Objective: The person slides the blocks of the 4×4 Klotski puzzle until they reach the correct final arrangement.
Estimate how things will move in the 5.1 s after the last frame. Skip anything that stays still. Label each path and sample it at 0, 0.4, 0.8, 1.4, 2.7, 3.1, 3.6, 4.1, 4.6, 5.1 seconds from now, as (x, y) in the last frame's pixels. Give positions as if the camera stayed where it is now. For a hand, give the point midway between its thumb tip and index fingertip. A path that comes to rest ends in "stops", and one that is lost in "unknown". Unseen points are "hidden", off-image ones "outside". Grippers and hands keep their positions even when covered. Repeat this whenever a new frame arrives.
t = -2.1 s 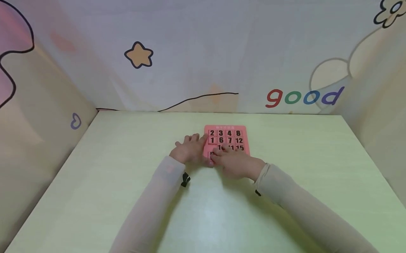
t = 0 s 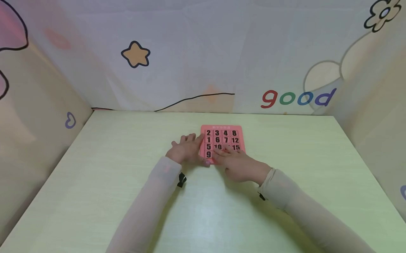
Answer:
pink number 13 tile: (227, 155) (227, 155) (227, 155) (227, 154) (218, 155) stops
pink number 14 tile: hidden (236, 155) (236, 155) hidden (237, 155) (236, 155) (227, 155) stops
right hand: (220, 159) (237, 162) (237, 161) (230, 162) (238, 161) (240, 162) (230, 163) (236, 154) (237, 160) (230, 145)

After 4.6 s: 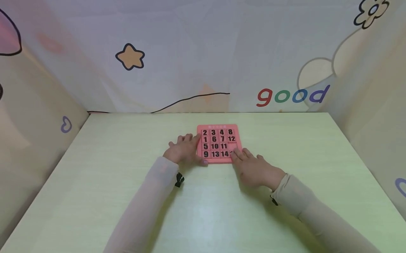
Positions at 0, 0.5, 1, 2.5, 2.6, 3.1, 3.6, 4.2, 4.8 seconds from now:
pink number 4 tile: (221, 132) (221, 132) (221, 132) (222, 131) (222, 132) (229, 131) stops
right hand: (234, 159) (226, 144) (228, 154) (216, 139) (215, 138) (227, 137) (210, 138) (219, 138) (207, 139)

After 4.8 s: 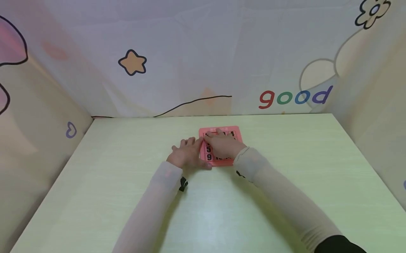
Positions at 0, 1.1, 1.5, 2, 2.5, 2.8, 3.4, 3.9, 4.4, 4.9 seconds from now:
right hand: (209, 141) (212, 147) (211, 143) (213, 151) (215, 154) (212, 150) (216, 160) (217, 159) (216, 155) (225, 160)

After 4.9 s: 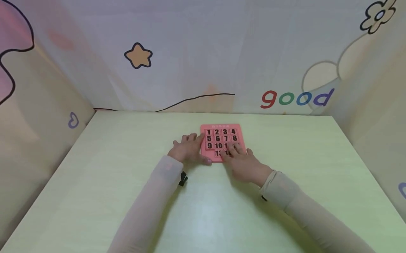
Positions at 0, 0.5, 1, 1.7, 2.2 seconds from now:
pink number 14 tile: (228, 153) (228, 153) (227, 153) (219, 153) (219, 153)
pink number 15 tile: hidden hidden hidden (237, 153) (229, 153)
right hand: (226, 157) (217, 157) (231, 158) (234, 159) (229, 159)

